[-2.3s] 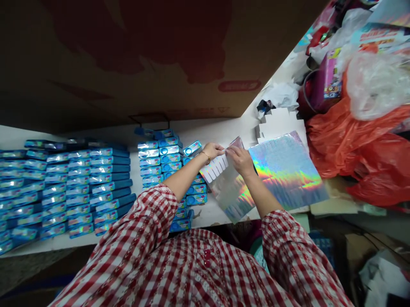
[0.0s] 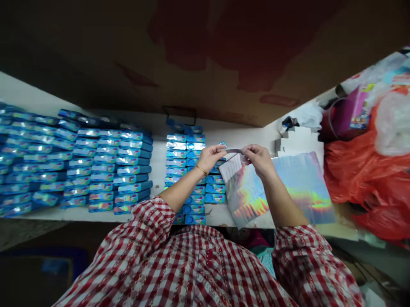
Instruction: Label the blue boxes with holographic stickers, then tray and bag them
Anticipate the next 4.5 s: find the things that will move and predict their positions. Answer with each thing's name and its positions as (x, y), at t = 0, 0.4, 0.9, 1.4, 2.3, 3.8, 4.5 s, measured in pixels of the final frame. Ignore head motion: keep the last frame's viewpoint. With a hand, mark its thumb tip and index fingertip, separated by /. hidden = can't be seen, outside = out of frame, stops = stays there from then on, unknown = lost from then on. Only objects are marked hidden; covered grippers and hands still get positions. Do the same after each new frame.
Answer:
row of blue boxes: (176, 169) (176, 169) (176, 169) (176, 169) (174, 173) (150, 174) (152, 172)
holographic sticker strip: (233, 151) (176, 130) (172, 121) (174, 121) hidden hidden hidden
left hand: (227, 151)/(226, 147) (169, 132)/(167, 125) (165, 120)/(166, 115) (169, 121)/(170, 116) (184, 137)/(182, 123) (159, 215)/(162, 196) (241, 158)/(238, 157)
right hand: (241, 149)/(242, 152) (183, 129)/(184, 132) (178, 121)/(180, 125) (180, 124)/(183, 124) (163, 178)/(175, 158) (183, 206)/(183, 191) (258, 179)/(251, 174)

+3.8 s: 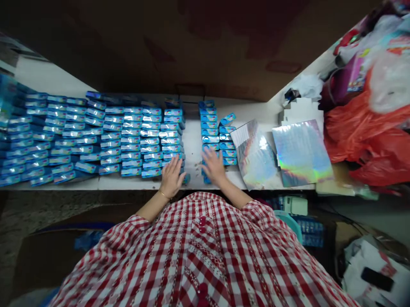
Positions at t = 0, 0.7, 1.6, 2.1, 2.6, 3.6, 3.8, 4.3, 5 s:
holographic sticker strip: hidden hidden (266, 131) (243, 157) (208, 178) (210, 178) (210, 178) (213, 181) (213, 181)
left hand: (186, 172)/(185, 158) (249, 128)/(246, 128) (253, 130)/(253, 131) (240, 153)/(236, 148) (203, 179)/(199, 172) (203, 179)/(201, 173) (201, 181)/(204, 177) (247, 134)/(242, 130) (250, 133)/(250, 135)
right hand: (204, 165)/(202, 154) (266, 142)/(259, 141) (271, 135)/(267, 136) (252, 155)/(251, 158) (213, 178)/(215, 180) (215, 179)/(217, 177) (219, 185)/(214, 180) (257, 148)/(251, 145) (259, 133)/(252, 129)

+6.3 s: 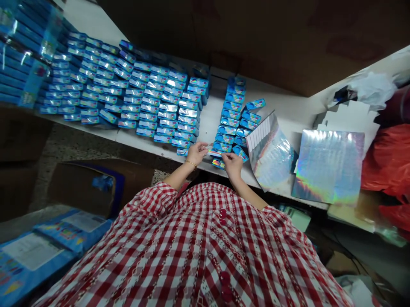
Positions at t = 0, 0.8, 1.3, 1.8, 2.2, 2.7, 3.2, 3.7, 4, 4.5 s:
holographic sticker strip: hidden hidden hidden hidden (294, 127) (264, 138) (218, 146) (220, 146) (226, 148) hidden
left hand: (208, 150)/(208, 146) (208, 151)/(211, 148) (263, 124)/(260, 122) (280, 122)/(279, 125) (276, 123)/(276, 126) (266, 135)/(263, 129) (210, 141)/(209, 135) (212, 144)/(211, 138) (227, 131)/(228, 126) (275, 121)/(272, 120)
right hand: (222, 153)/(221, 155) (224, 159)/(221, 153) (272, 151)/(264, 145) (292, 123)/(286, 117) (297, 131)/(292, 132) (281, 140)/(279, 144) (224, 145)/(224, 148) (227, 148)/(227, 144) (236, 153)/(230, 145) (285, 154)/(277, 148)

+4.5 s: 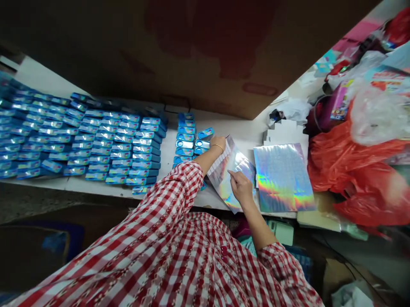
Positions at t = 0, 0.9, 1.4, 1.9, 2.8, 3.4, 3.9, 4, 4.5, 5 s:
holographic sticker strip: hidden (246, 148) (220, 156) (178, 160) (182, 168) (181, 166) (182, 166) (182, 167) (185, 167) hidden
left hand: (226, 144)/(225, 143) (231, 146)/(234, 146) (215, 155)/(214, 151) (171, 159)/(171, 155) (171, 166)/(171, 163) (177, 172)/(174, 164) (178, 172)/(175, 164) (177, 172)/(175, 165) (178, 159)/(182, 153) (229, 144)/(230, 143)
right hand: (233, 175)/(228, 170) (246, 155)/(243, 154) (225, 156)/(226, 158) (179, 160)/(183, 160) (186, 171)/(187, 165) (184, 166)/(180, 165) (185, 164)/(185, 162) (186, 164)/(187, 160) (190, 177)/(185, 170) (235, 178)/(226, 173)

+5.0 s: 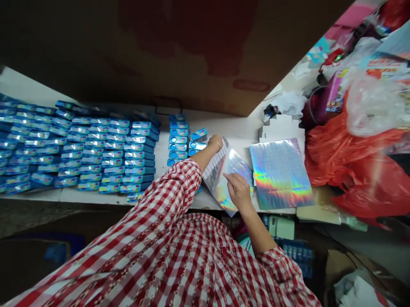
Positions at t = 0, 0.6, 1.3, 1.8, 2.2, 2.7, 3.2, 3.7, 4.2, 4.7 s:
partly used holographic sticker sheet: (227, 177) (227, 181) (226, 181) (224, 180) (217, 180) (217, 180) (217, 180) (217, 180) (221, 179) (222, 177)
holographic sticker strip: hidden hidden (242, 148) (245, 163) (206, 162) (171, 167) (174, 162) (173, 163) (176, 164) hidden
left hand: (224, 143)/(225, 143) (229, 149)/(232, 148) (226, 151)/(230, 148) (220, 147)/(223, 143) (199, 162)/(199, 155) (166, 165)/(164, 159) (170, 160)/(169, 155) (166, 168)/(173, 162) (206, 168)/(210, 163) (187, 155)/(191, 148)
right hand: (230, 180)/(221, 175) (238, 151)/(231, 145) (245, 153)/(239, 147) (246, 160)/(244, 161) (209, 162)/(213, 162) (178, 165)/(179, 167) (180, 162)/(180, 163) (178, 172)/(177, 163) (230, 164)/(232, 157) (251, 155)/(255, 151)

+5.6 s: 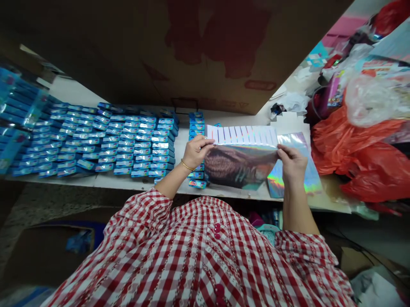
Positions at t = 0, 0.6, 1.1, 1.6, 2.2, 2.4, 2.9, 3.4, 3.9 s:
partly used holographic sticker sheet: (241, 158) (233, 173) (238, 170) (257, 171) (236, 167) (231, 167) (229, 164) stops
holographic sticker strip: hidden hidden hidden hidden (219, 158) (218, 158) (195, 149) (191, 145) (195, 145)
left hand: (214, 145)/(216, 142) (228, 159)/(224, 149) (218, 144)/(217, 146) (233, 148)/(228, 153) (219, 151)/(218, 154) (211, 150)/(211, 153) (190, 147)/(189, 147) (186, 144)/(184, 140) (190, 145)/(188, 141)
right hand: (277, 148)/(279, 143) (237, 156)/(231, 155) (261, 169)/(257, 169) unknown

